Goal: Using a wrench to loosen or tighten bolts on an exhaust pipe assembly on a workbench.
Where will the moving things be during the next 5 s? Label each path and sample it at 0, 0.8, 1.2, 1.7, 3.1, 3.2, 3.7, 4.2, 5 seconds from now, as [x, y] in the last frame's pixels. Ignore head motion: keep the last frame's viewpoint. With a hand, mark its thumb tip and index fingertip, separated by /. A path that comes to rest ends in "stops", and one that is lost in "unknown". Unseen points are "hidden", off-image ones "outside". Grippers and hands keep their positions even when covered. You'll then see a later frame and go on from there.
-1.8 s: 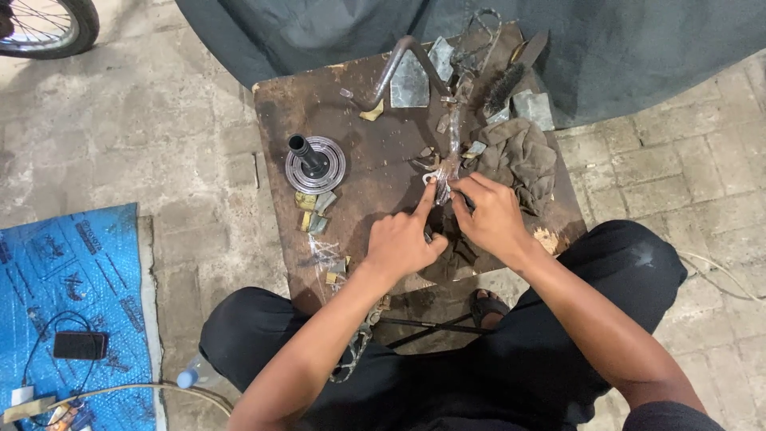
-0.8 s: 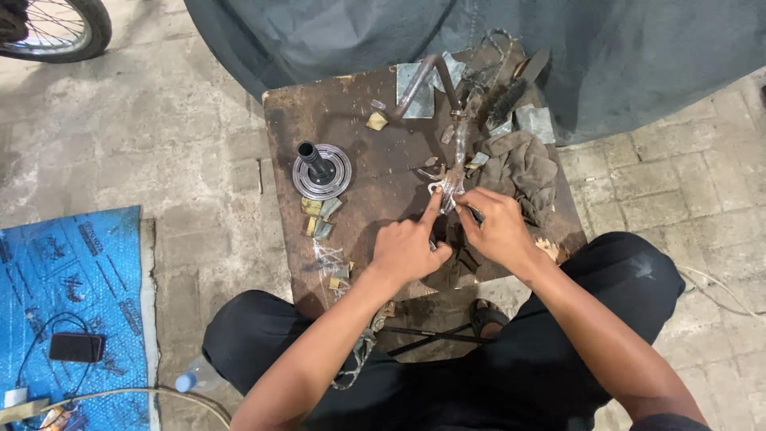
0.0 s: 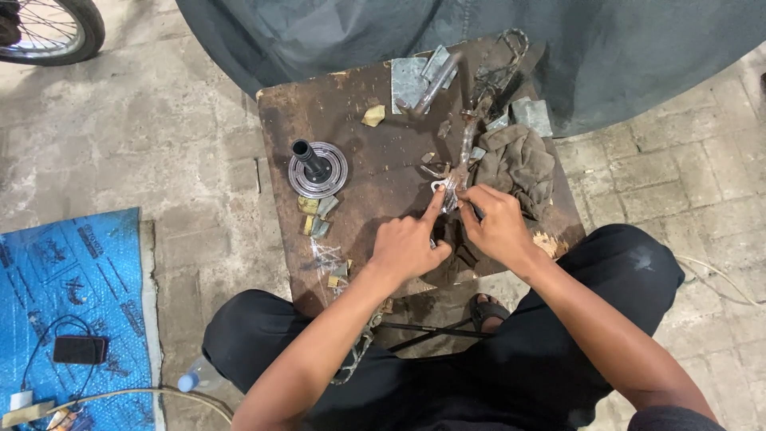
flat silver wrench-like metal strip: [472, 206] [471, 211] [473, 207] [477, 203] [473, 206] [460, 220] [468, 210] [496, 194] [476, 178]
right hand: [465, 199]/[458, 203] [458, 206]/[455, 205] [459, 203]/[456, 202] [467, 198]/[463, 194] [461, 204]/[459, 200] [445, 219]/[443, 213] [454, 208]/[451, 202] [483, 190]/[480, 178] [462, 198]/[466, 192]

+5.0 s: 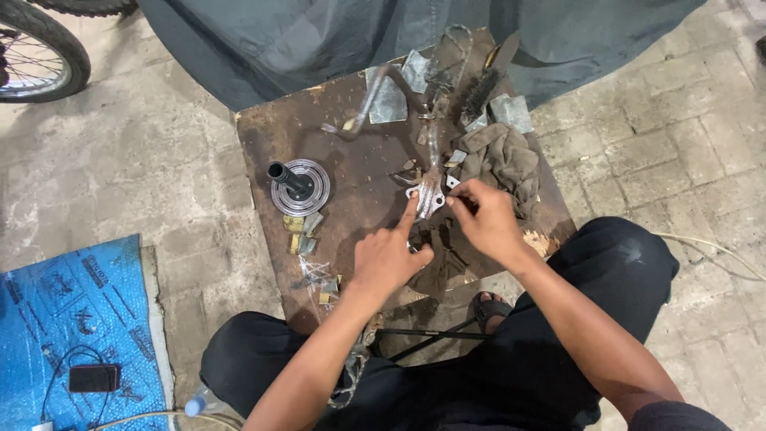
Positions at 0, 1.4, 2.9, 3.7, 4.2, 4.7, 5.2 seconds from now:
right hand: [448, 204]/[451, 197] [439, 213]/[436, 213] [440, 212]/[438, 203] [441, 227]/[439, 225] [432, 230]/[437, 232] [453, 211]/[457, 207] [440, 213]/[436, 206]

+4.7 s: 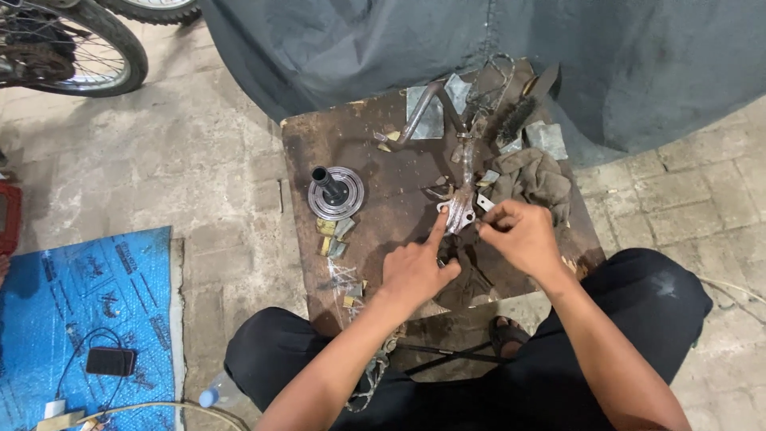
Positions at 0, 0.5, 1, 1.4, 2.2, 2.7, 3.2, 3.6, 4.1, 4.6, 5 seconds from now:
left hand: [456, 268]/[445, 212] [456, 266]/[447, 214] [454, 266]/[445, 215] [455, 264]/[446, 213] [463, 290]/[451, 217] [463, 292]/[453, 218] [461, 290]/[455, 220] [463, 284]/[462, 225] [448, 265]/[461, 227] [438, 257]/[456, 223] [440, 256]/[457, 226]
right hand: [483, 229]/[487, 225] [469, 230]/[466, 223] [465, 226]/[463, 224] [468, 231]/[469, 220] [478, 226]/[476, 221] [478, 224]/[475, 222] [472, 232]/[469, 229] [478, 232]/[476, 225] [477, 233]/[476, 225] [476, 231]/[474, 223] [481, 225]/[480, 215]

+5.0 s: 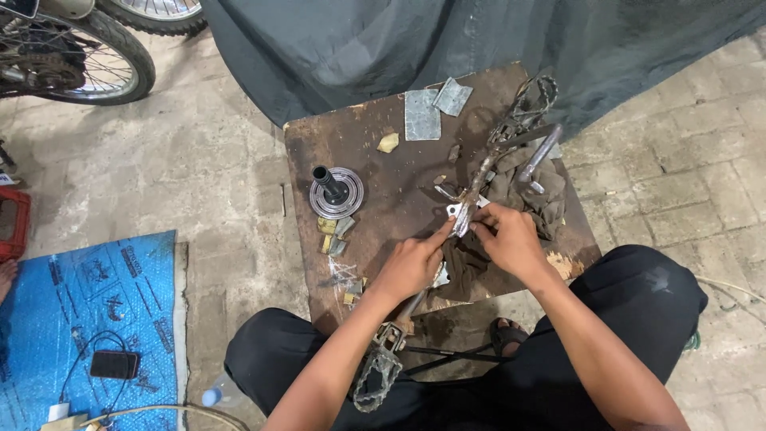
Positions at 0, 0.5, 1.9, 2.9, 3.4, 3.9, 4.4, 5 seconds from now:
left hand: [437, 253]/[453, 224] [438, 252]/[454, 222] [450, 261]/[440, 213] [456, 265]/[449, 217] stops
right hand: [477, 223]/[476, 214] [475, 231]/[478, 219] [463, 218]/[466, 216] [464, 227]/[466, 225] [467, 216]/[464, 223] [462, 225]/[462, 225] [467, 216]/[464, 225] [464, 215]/[461, 225]

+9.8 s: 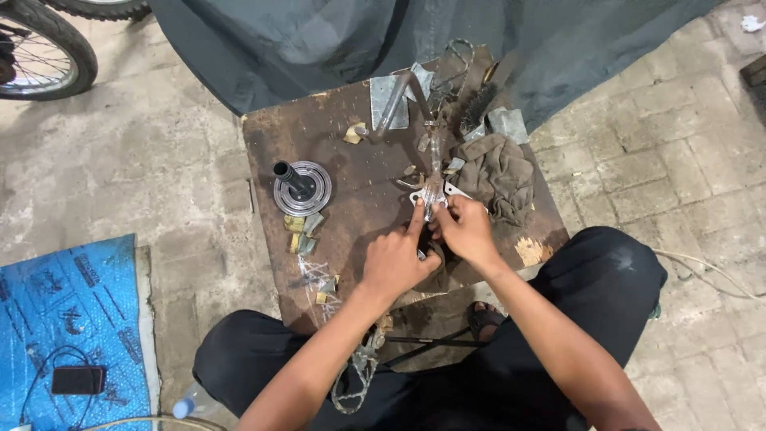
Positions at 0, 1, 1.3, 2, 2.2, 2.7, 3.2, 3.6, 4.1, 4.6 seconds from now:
right hand: [434, 211]/[433, 217] [432, 216]/[437, 213] [434, 213]/[438, 212] [440, 214]/[445, 212] [438, 217]/[451, 219] [430, 223]/[449, 214] [432, 224]/[446, 209] stops

